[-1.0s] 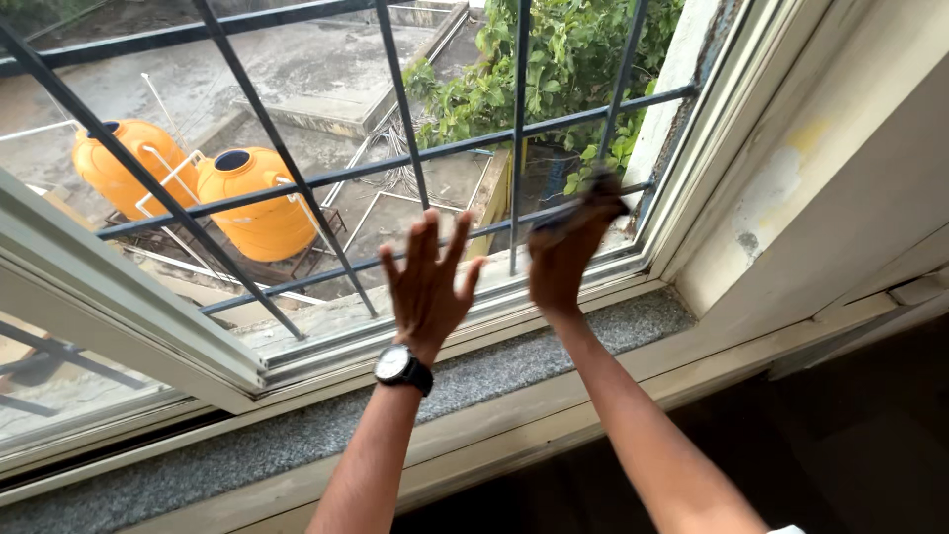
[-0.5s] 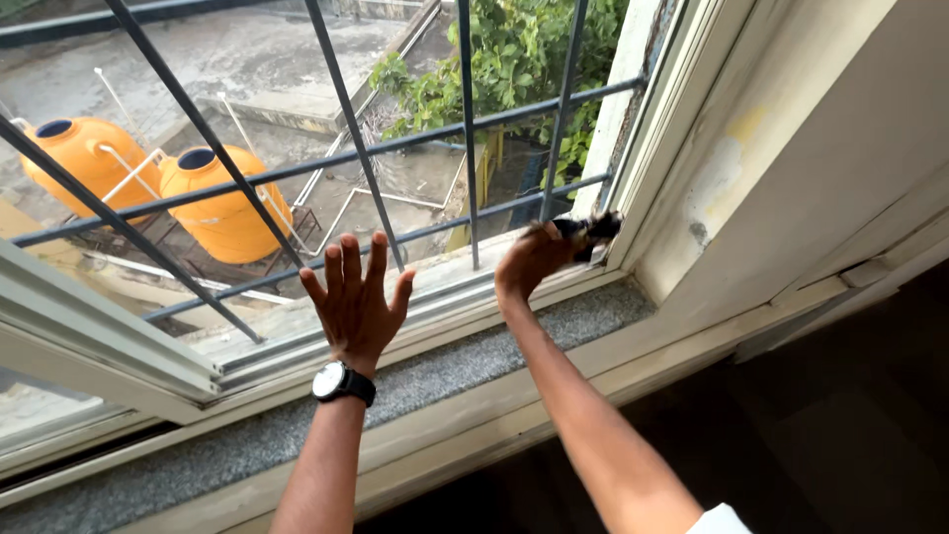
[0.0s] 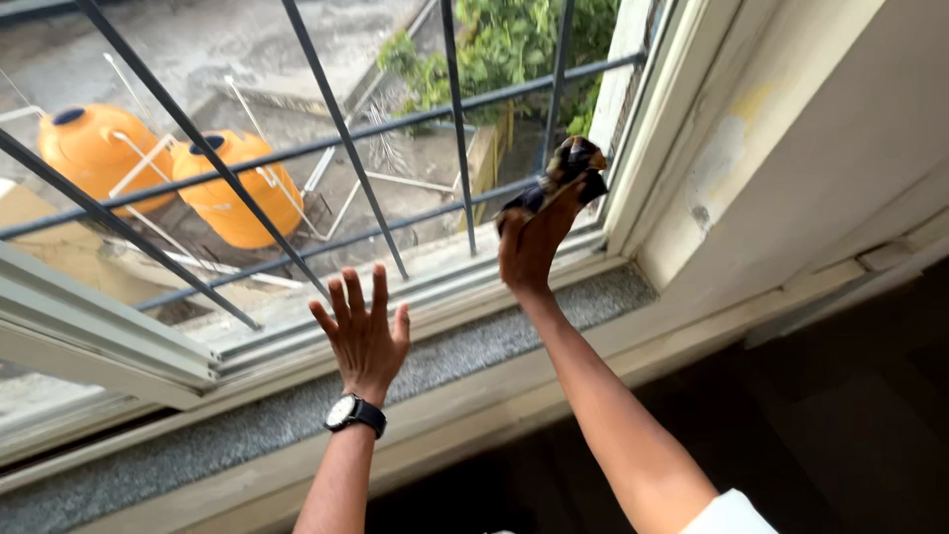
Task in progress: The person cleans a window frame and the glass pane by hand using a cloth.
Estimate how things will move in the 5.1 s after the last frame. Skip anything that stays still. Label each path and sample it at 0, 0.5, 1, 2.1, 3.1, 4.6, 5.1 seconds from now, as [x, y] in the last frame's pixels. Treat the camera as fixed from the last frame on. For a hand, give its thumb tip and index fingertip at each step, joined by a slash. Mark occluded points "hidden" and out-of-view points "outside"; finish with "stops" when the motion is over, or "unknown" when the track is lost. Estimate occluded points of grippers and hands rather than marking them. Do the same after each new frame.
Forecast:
dark patterned cloth: [565, 174] [585, 243] [552, 251] [503, 278] [273, 390] [244, 385] [169, 378]
left hand: [407, 304]/[376, 269] [409, 332]/[358, 297] [418, 311]/[341, 293] [298, 316]/[314, 330] [246, 394]/[242, 400] [262, 364]/[223, 381] [181, 352]/[135, 373]
right hand: [541, 210]/[582, 198] [566, 226]/[591, 230] [532, 250]/[557, 249] [499, 275]/[529, 270] [329, 359]/[311, 335] [430, 308]/[420, 300] [422, 311]/[415, 306]

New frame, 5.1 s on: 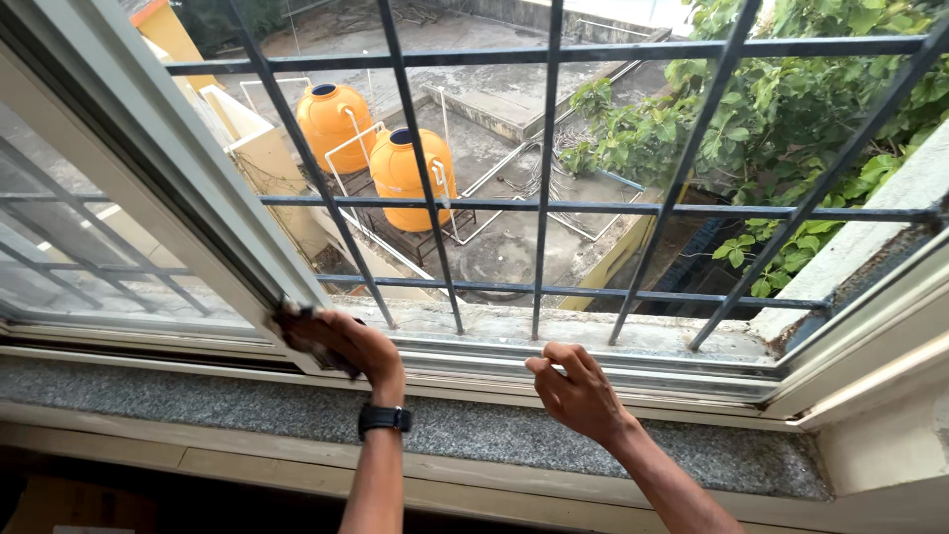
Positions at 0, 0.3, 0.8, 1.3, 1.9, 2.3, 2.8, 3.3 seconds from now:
dark patterned cloth: [308, 335] [323, 366] [338, 362] [458, 364] [353, 338] [428, 329] [693, 351] [485, 420]
left hand: [325, 319]/[287, 319] [336, 351]/[304, 342] [373, 345]/[328, 342] [465, 387]/[459, 361] [382, 407]/[360, 373] [430, 362]/[398, 314] [497, 404]/[489, 349] [450, 374]/[470, 369]
right hand: [537, 373]/[533, 366] [535, 377]/[531, 368] [541, 379]/[537, 369] [496, 417]/[467, 394] [383, 374]/[340, 354] [427, 350]/[404, 329] [677, 360]/[692, 332] [516, 386]/[496, 376]

